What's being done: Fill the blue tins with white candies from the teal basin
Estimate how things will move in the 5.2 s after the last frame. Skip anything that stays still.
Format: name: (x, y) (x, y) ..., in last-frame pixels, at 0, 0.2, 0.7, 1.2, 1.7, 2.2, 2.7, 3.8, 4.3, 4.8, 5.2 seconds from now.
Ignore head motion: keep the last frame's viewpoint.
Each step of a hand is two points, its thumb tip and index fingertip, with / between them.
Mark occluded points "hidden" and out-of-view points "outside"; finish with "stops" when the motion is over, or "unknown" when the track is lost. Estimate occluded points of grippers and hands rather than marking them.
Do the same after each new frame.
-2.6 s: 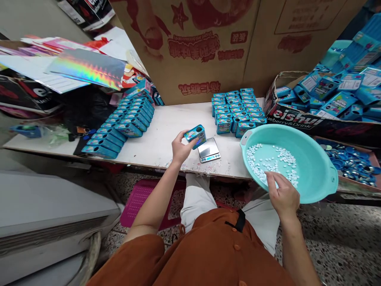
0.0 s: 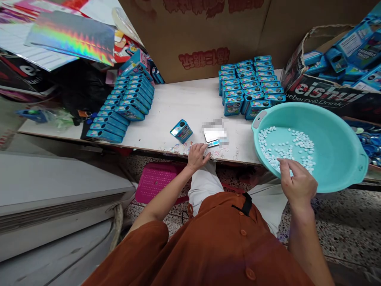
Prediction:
blue candy tin: (182, 131) (182, 131) (182, 131) (182, 131) (182, 131) (182, 131) (182, 131) (182, 131) (206, 120) (211, 123) (211, 123)
left hand: (209, 154)/(208, 145) (209, 154)/(209, 144) (208, 153)/(210, 145) (207, 153)/(209, 144) (207, 152)/(209, 144) (207, 152)/(207, 146) (207, 152)/(207, 146) (184, 135)/(159, 130) (207, 126)/(203, 121) (202, 135)/(191, 125) (189, 142)/(184, 136)
right hand: (284, 163)/(279, 159) (284, 163)/(280, 158) (284, 163)/(280, 158) (283, 163)/(279, 159) (283, 163)/(278, 159) (282, 163)/(277, 160) (282, 163)/(277, 160) (282, 164)/(277, 160) (281, 165)/(276, 163) (282, 165)/(275, 162) (274, 149)/(274, 137)

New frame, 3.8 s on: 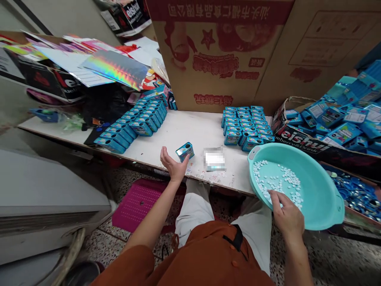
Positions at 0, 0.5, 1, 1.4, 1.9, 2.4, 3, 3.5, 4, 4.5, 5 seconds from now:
blue candy tin: (185, 152) (210, 147) (213, 149) stops
handful of white candies: hidden hidden hidden hidden hidden hidden (277, 171) (226, 135) (221, 134) stops
left hand: (188, 157)/(168, 148) (211, 151)/(207, 146) (204, 159)/(195, 148) (190, 163)/(187, 157) (191, 164)/(189, 159) (191, 164)/(191, 162) stops
right hand: (273, 195)/(269, 192) (273, 196)/(268, 194) (274, 196)/(268, 194) (266, 181)/(266, 170) (259, 182)/(253, 171) (259, 168)/(263, 175) (274, 155)/(277, 167) (231, 120)/(226, 129) (224, 119)/(222, 129) stops

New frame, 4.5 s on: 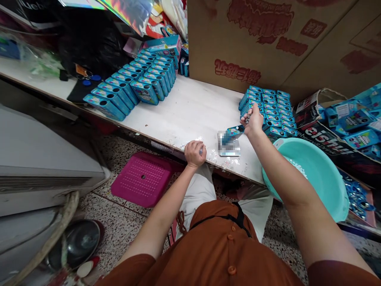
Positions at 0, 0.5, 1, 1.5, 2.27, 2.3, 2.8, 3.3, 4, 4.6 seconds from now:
blue candy tin: (233, 133) (233, 133) (233, 133) (233, 133) (233, 133) (233, 133) (233, 133) (233, 133) (233, 133) (250, 138)
handful of white candies: (247, 120) (247, 120) (247, 121) (249, 120) (252, 120) (253, 120) hidden hidden (317, 191) (325, 199)
left hand: (205, 147)/(205, 146) (204, 148)/(205, 147) (204, 148)/(205, 147) (204, 148)/(205, 147) (205, 148)/(205, 147) (205, 148)/(205, 147) (199, 129)/(191, 120) (202, 113)/(203, 110) (230, 110)/(227, 111) (262, 142)/(263, 139)
right hand: (257, 100)/(251, 113) (258, 100)/(252, 115) (260, 100)/(253, 116) (261, 100)/(254, 115) (266, 101)/(258, 116) (267, 102)/(258, 116) (324, 145)/(313, 165) (341, 191)/(332, 207) (334, 181)/(325, 191) (335, 192)/(333, 199)

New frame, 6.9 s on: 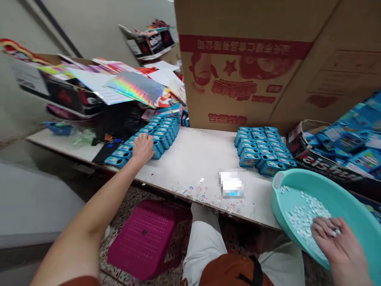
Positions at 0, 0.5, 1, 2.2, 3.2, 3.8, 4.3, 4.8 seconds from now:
blue candy tin: (249, 160) (250, 157) (241, 162) (234, 173) stops
handful of white candies: (336, 231) hidden hidden hidden (261, 169) (247, 161) (244, 161) hidden
left hand: (165, 143)/(157, 144) (258, 164)/(249, 149) (247, 167)/(244, 158) (207, 192)/(203, 184) (205, 181)/(203, 178) stops
right hand: (333, 218)/(340, 229) (339, 224)/(340, 243) (328, 226)/(332, 244) (320, 225)/(325, 242) (261, 158)/(262, 163) (256, 147)/(248, 155) (255, 146)/(244, 156) (250, 147)/(241, 157)

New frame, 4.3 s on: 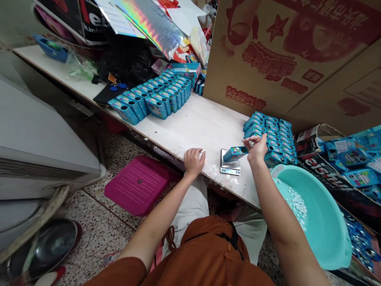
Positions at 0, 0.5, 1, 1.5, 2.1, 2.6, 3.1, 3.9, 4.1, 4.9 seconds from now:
right hand: (268, 132)/(253, 139) (264, 131)/(250, 140) (301, 171)/(290, 175) (269, 203)/(266, 199) (282, 198)/(280, 196) (279, 196)/(278, 196) (297, 190)/(295, 192) (278, 192)/(280, 195) (273, 194)/(276, 197) (249, 153)/(246, 150)

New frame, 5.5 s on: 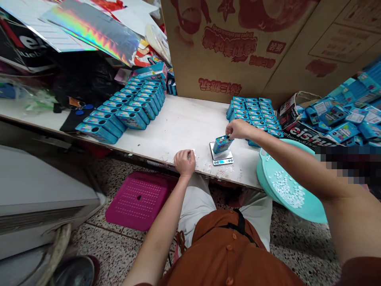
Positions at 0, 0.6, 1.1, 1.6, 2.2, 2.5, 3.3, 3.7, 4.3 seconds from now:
right hand: (231, 139)/(226, 136) (270, 152)/(274, 155) (264, 172)/(264, 173) (272, 170)/(272, 172) (233, 136)/(232, 135) (244, 136)/(242, 137) (264, 172)/(262, 171) (263, 174)/(264, 174) unknown

